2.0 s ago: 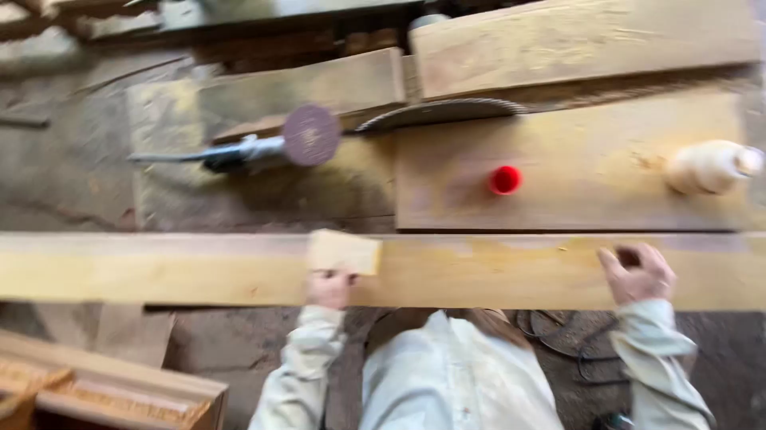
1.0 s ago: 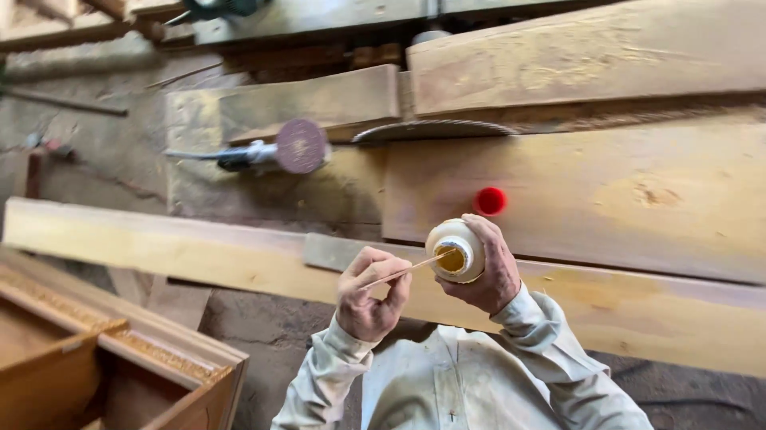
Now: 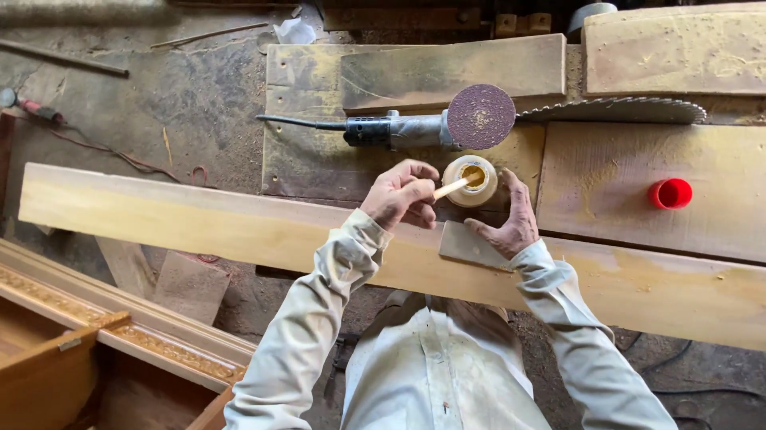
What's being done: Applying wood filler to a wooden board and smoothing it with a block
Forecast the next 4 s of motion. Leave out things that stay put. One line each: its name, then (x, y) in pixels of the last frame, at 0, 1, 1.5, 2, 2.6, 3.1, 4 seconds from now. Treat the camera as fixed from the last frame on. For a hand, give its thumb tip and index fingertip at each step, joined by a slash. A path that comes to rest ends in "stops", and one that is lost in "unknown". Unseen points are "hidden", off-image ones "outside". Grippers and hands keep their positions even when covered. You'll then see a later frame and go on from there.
flat cream rectangular spreader block: (475, 246) (467, 250) (565, 265) (574, 269) (569, 263) (566, 266) (424, 263)
thin wooden applicator stick: (443, 191) (424, 197) (426, 217) (392, 256) (384, 217) (465, 171) (455, 167)
left hand: (434, 185)/(438, 174) (385, 218)/(400, 209) (393, 232)/(400, 224) (364, 267)/(366, 257) (355, 232)/(356, 222) (496, 159)/(498, 160) (414, 284)/(425, 262)
right hand: (464, 223)/(505, 166) (470, 261)/(472, 230) (575, 272)/(581, 250) (587, 274)/(594, 267) (583, 269)/(589, 256) (576, 271)/(585, 269) (567, 275)/(568, 269)

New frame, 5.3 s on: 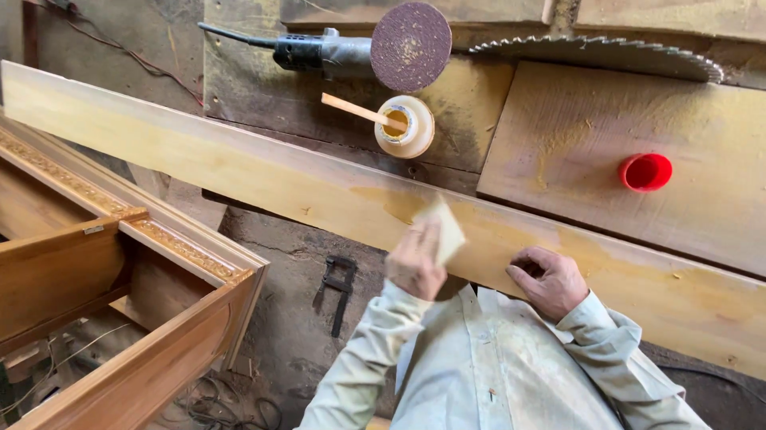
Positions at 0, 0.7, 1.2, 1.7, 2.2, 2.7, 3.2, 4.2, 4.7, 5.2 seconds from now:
flat cream rectangular spreader block: (439, 232) (481, 251) (414, 228) (351, 209) (347, 203) (369, 215) (364, 218) (333, 243) (321, 215) (334, 222)
left hand: (433, 249)/(436, 223) (482, 265)/(483, 238) (422, 237)/(421, 222) (363, 228)/(351, 204) (354, 225)/(343, 194) (357, 223)/(375, 210) (345, 222)/(367, 213) (328, 245)/(335, 230) (324, 226)/(322, 208) (329, 230)/(328, 207)
right hand: (509, 269)/(511, 263) (536, 275)/(545, 269) (535, 274)/(544, 269) (523, 277)/(545, 270) (525, 280)/(549, 277) (525, 280)/(548, 279) (526, 281)/(548, 278) (522, 279)/(545, 277) (527, 278)/(549, 277) (529, 277)/(551, 277)

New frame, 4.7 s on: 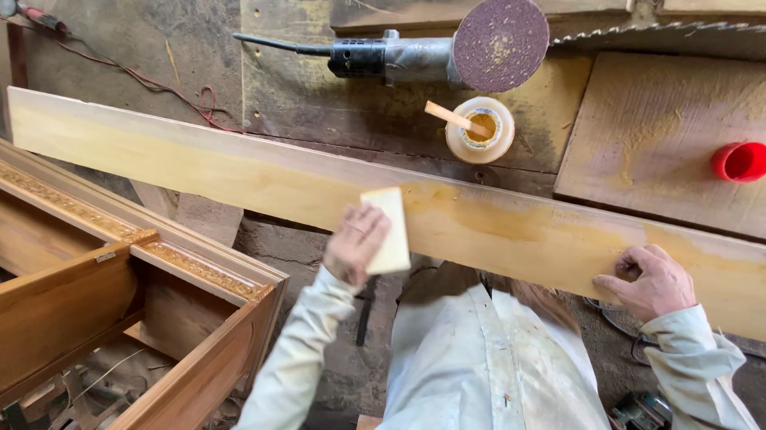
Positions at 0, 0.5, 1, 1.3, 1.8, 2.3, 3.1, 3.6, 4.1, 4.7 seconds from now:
flat cream rectangular spreader block: (385, 231) (402, 238) (411, 212) (489, 242) (432, 225) (430, 221) (476, 248) (359, 217) (390, 231) (372, 224)
left hand: (388, 242)/(388, 224) (397, 246)/(396, 222) (401, 235)/(403, 197) (460, 249)/(473, 225) (422, 228)/(438, 218) (417, 224)/(436, 214) (462, 261)/(472, 233) (348, 223)/(357, 209) (375, 234)/(382, 215) (356, 223)/(374, 214)
right hand: (600, 279)/(623, 276) (601, 278)/(624, 275) (600, 278)/(622, 273) (599, 277)/(622, 273) (597, 280)/(616, 274) (597, 280)/(617, 275) (593, 276)/(611, 270) (534, 258)/(558, 252) (522, 248)/(546, 251) (521, 244)/(546, 246)

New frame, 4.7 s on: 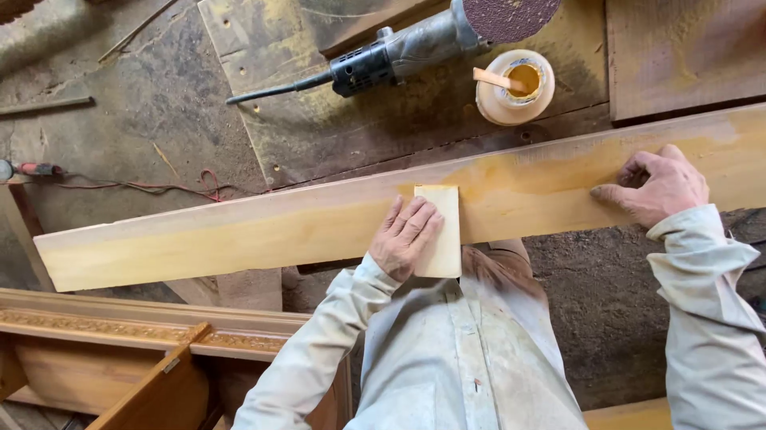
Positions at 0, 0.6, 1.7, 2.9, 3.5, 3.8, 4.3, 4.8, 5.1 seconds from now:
flat cream rectangular spreader block: (437, 231) (438, 218) (207, 248) (354, 239) (330, 251) (379, 221) (367, 252) (389, 219) (398, 230)
left hand: (420, 237)/(434, 220) (436, 234)/(429, 206) (224, 247)/(221, 248) (344, 243)/(350, 230) (327, 264)/(326, 240) (374, 246)/(370, 214) (356, 256)/(360, 235) (387, 242)/(388, 211) (402, 247)/(388, 218)
right hand: (594, 190)/(621, 183) (593, 187)/(621, 180) (569, 189)/(599, 181) (483, 213)/(486, 212) (426, 248)/(425, 233) (426, 246)/(425, 233) (430, 244)/(429, 233) (450, 227)/(451, 221) (505, 139)/(585, 77)

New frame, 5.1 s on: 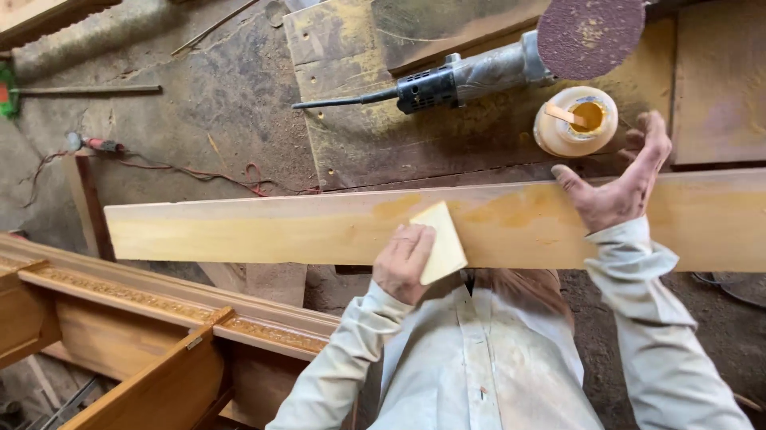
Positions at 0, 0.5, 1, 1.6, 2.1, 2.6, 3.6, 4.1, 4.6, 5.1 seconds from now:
flat cream rectangular spreader block: (438, 242) (414, 229) (491, 250) (476, 261) (476, 261) (476, 261) (476, 261) (488, 253) (297, 235) (361, 237)
white jar of yellow wood filler: (576, 122) (570, 118) (566, 154) (480, 205) (467, 206) (501, 207) (421, 239) (570, 134) (564, 137) (564, 137)
thin wooden applicator stick: (565, 115) (565, 115) (565, 115) (419, 228) (366, 235) (311, 249) (334, 263) (552, 111) stops
left hand: (440, 260)/(429, 230) (414, 254)/(404, 221) (472, 254)/(471, 236) (427, 235)/(432, 223) (341, 243)/(344, 235) (305, 261)/(304, 256) (339, 260)/(337, 244) (484, 274)/(499, 255) (303, 236)/(295, 220) (360, 254)/(357, 226)
right hand: (557, 167)/(648, 115) (536, 152)/(605, 91) (529, 179)/(602, 121) (465, 231)/(497, 173) (449, 235)/(479, 174) (477, 238)/(510, 176) (408, 267)/(424, 204) (536, 160)/(602, 109) (599, 197)/(613, 172) (598, 194)/(606, 173)

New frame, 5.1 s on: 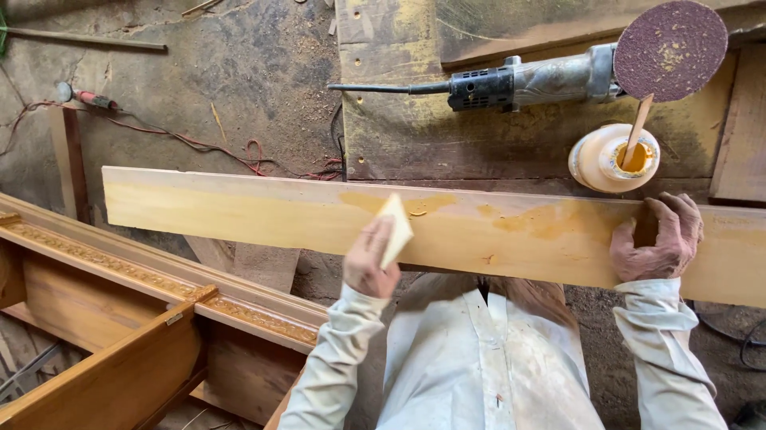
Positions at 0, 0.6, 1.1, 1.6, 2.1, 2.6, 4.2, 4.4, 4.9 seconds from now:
flat cream rectangular spreader block: (394, 231) (369, 222) (487, 246) (482, 267) (417, 233) (423, 242) (354, 245) (300, 215) (324, 227)
left hand: (386, 248)/(390, 219) (372, 226)/(364, 206) (479, 253)/(489, 239) (476, 277)/(481, 253) (415, 242)/(425, 229) (409, 256)/(412, 230) (361, 257)/(353, 233) (301, 232)/(296, 203) (319, 231)/(333, 218)

